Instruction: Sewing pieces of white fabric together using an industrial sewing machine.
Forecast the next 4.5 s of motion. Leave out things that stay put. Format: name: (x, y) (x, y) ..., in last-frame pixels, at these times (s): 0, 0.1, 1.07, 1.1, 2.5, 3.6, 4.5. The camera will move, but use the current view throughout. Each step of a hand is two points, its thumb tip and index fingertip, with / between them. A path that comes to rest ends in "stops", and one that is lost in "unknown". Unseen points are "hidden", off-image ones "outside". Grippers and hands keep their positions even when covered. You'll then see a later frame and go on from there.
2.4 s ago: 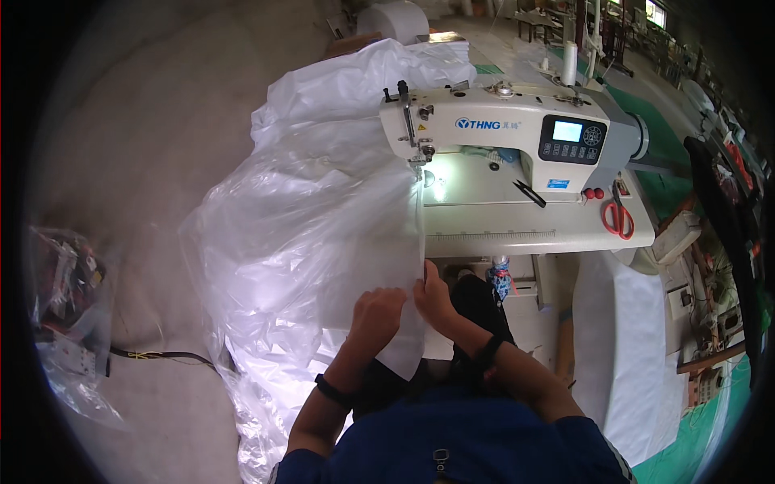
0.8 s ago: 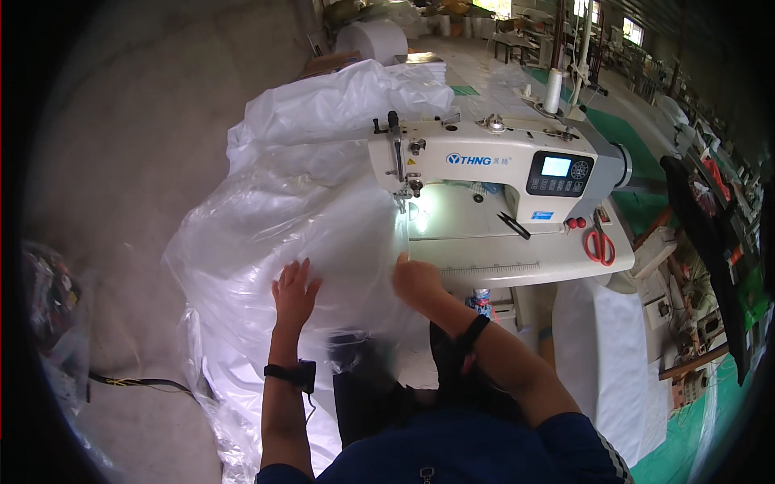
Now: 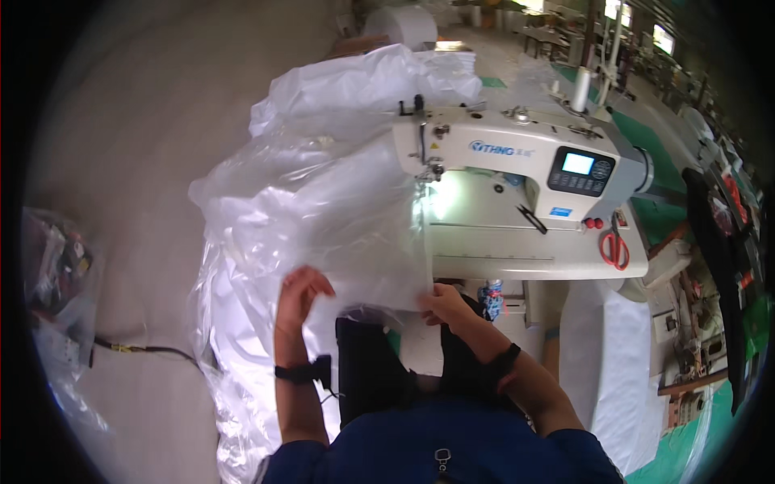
white fabric piece with clear plastic layer: (329, 220) (312, 228) (316, 228) (315, 226) (332, 238) (324, 227) (317, 185)
left hand: (311, 274)/(321, 283) (330, 325)/(337, 335) (199, 278)/(190, 271) (193, 281)/(185, 275) (400, 290)/(399, 288) (279, 312)/(278, 297) (289, 233)/(287, 232)
right hand: (417, 300)/(418, 296) (408, 300)/(406, 298) (426, 313)/(429, 321) (424, 314)/(427, 321) (429, 298)/(422, 297) (418, 309)/(423, 282) (422, 229)/(425, 214)

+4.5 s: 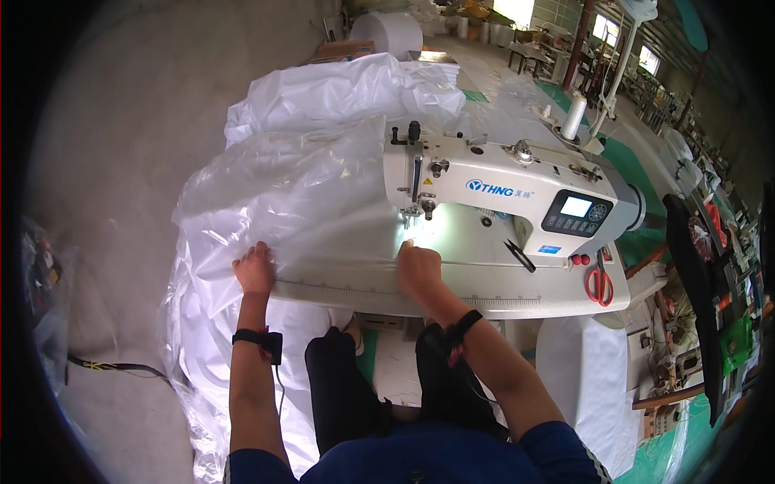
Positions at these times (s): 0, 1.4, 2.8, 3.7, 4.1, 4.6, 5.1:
white fabric piece with clear plastic layer: (297, 203) (291, 334) (266, 298) (363, 313) (389, 266) (362, 261) (483, 396)
white woven fabric sheet: (584, 387) (584, 387) (584, 387) (594, 412) (598, 409) (613, 402) (625, 414)
left hand: (265, 253)/(263, 252) (372, 381)/(365, 361) (116, 316)/(105, 310) (370, 255)/(375, 234) (371, 257)/(372, 236) (359, 252)/(360, 231) (506, 350)/(503, 323)
right hand: (408, 258)/(411, 241) (450, 363)/(434, 359) (359, 398)/(353, 390) (568, 483)/outside outside (594, 464)/(591, 463) (502, 378)/(504, 372)

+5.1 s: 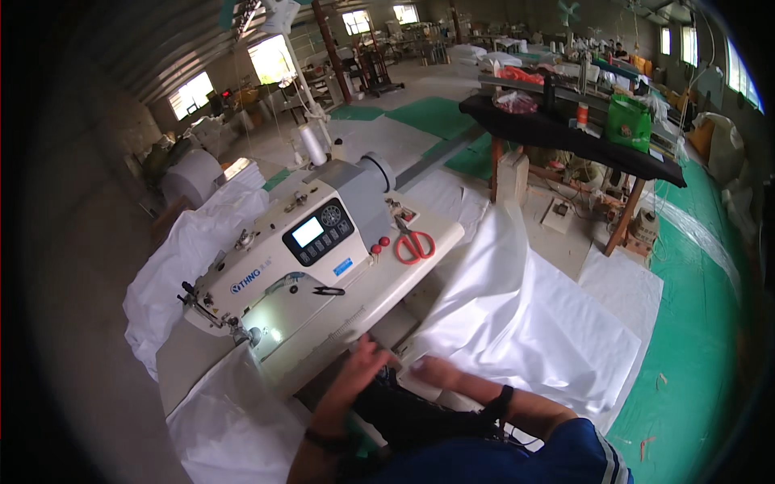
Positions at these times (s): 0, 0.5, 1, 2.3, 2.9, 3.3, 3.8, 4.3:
white woven fabric sheet: (515, 321) (469, 359) (423, 374) (255, 461) (209, 453) (209, 438) (202, 423) (216, 436)
left hand: (380, 357)/(367, 339) (396, 350)/(407, 346) (299, 368)/(300, 355) outside (220, 440)/(213, 428) (255, 355)/(246, 346) (255, 347)/(246, 338) (259, 350)/(249, 346)
right hand: (421, 371)/(423, 363) (504, 360)/(512, 323) (545, 295)/(548, 285) (299, 437)/(311, 435) (303, 443)/(311, 447) (326, 450)/(333, 453) (342, 442)/(351, 444) (265, 348)/(269, 345)

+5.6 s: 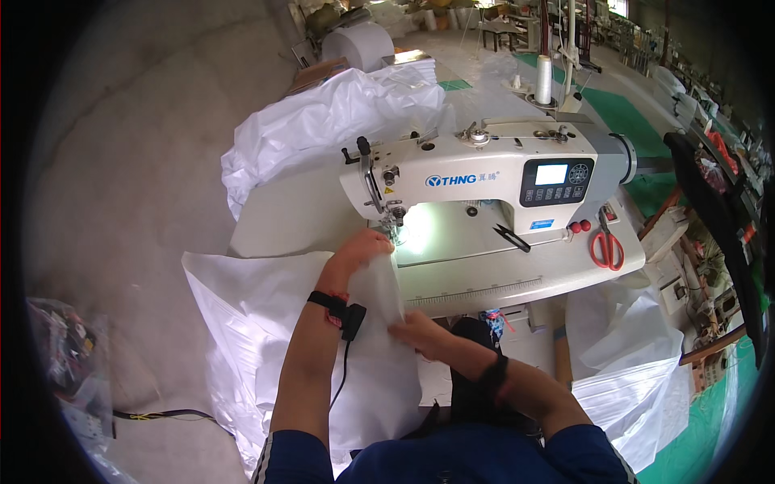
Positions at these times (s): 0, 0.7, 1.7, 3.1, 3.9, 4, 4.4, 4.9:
white woven fabric sheet: (303, 345) (307, 342) (297, 337) (298, 320) (302, 314) (300, 318) (323, 304) (304, 275)
left hand: (394, 244)/(392, 247) (399, 239)/(390, 246) (394, 254)/(396, 239) (399, 257)/(399, 244) (399, 246)/(400, 237) (394, 249)/(394, 240) (319, 300)/(312, 289) (312, 237)/(316, 222)
right hand: (389, 328)/(390, 334) (400, 262)/(402, 261) (397, 275)/(401, 258) (411, 205)/(411, 219) (419, 217)/(418, 219) (415, 247)/(412, 248) (388, 349)/(381, 335) (354, 406)/(343, 391)

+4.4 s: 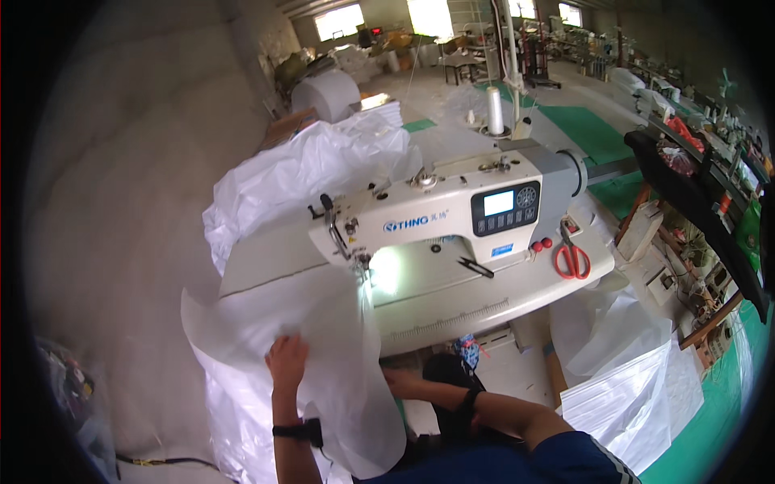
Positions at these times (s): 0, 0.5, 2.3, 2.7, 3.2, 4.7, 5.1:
white woven fabric sheet: (309, 351) (289, 326) (298, 392) (303, 389) (304, 379) (278, 345) (294, 373)
left hand: (305, 348)/(297, 338) (293, 291)/(295, 276) (397, 464)/(396, 453) (358, 440)/(337, 427) (346, 420)/(329, 415) (274, 396)/(263, 385) (336, 442)/(315, 429)
right hand: (374, 386)/(367, 374) (351, 444)/(339, 431) (392, 441)/(380, 431) (394, 407)/(390, 407) (384, 416)/(387, 400) (374, 411)/(377, 410) (348, 433)/(349, 435)

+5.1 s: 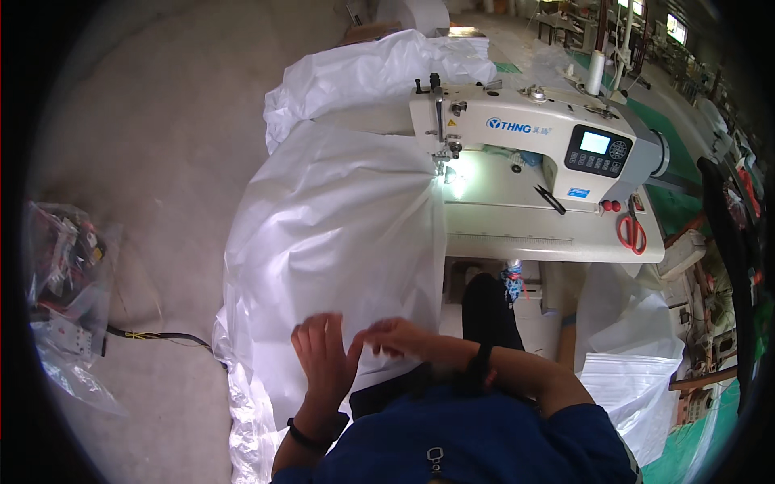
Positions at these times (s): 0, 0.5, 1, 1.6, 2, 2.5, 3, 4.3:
left hand: (361, 334)/(345, 313) (350, 317)/(347, 295) (387, 348)/(389, 342) (412, 316)/(408, 316) (418, 314)/(417, 316) (409, 313)/(401, 312) (435, 327)/(425, 333) (429, 285)/(423, 285)
right hand: (372, 330)/(371, 333) (387, 365)/(385, 370) (379, 364)/(379, 369) (419, 332)/(432, 326) (409, 353)/(412, 354) (384, 300)/(374, 297) (449, 191)/(454, 193) (432, 248)/(443, 224)

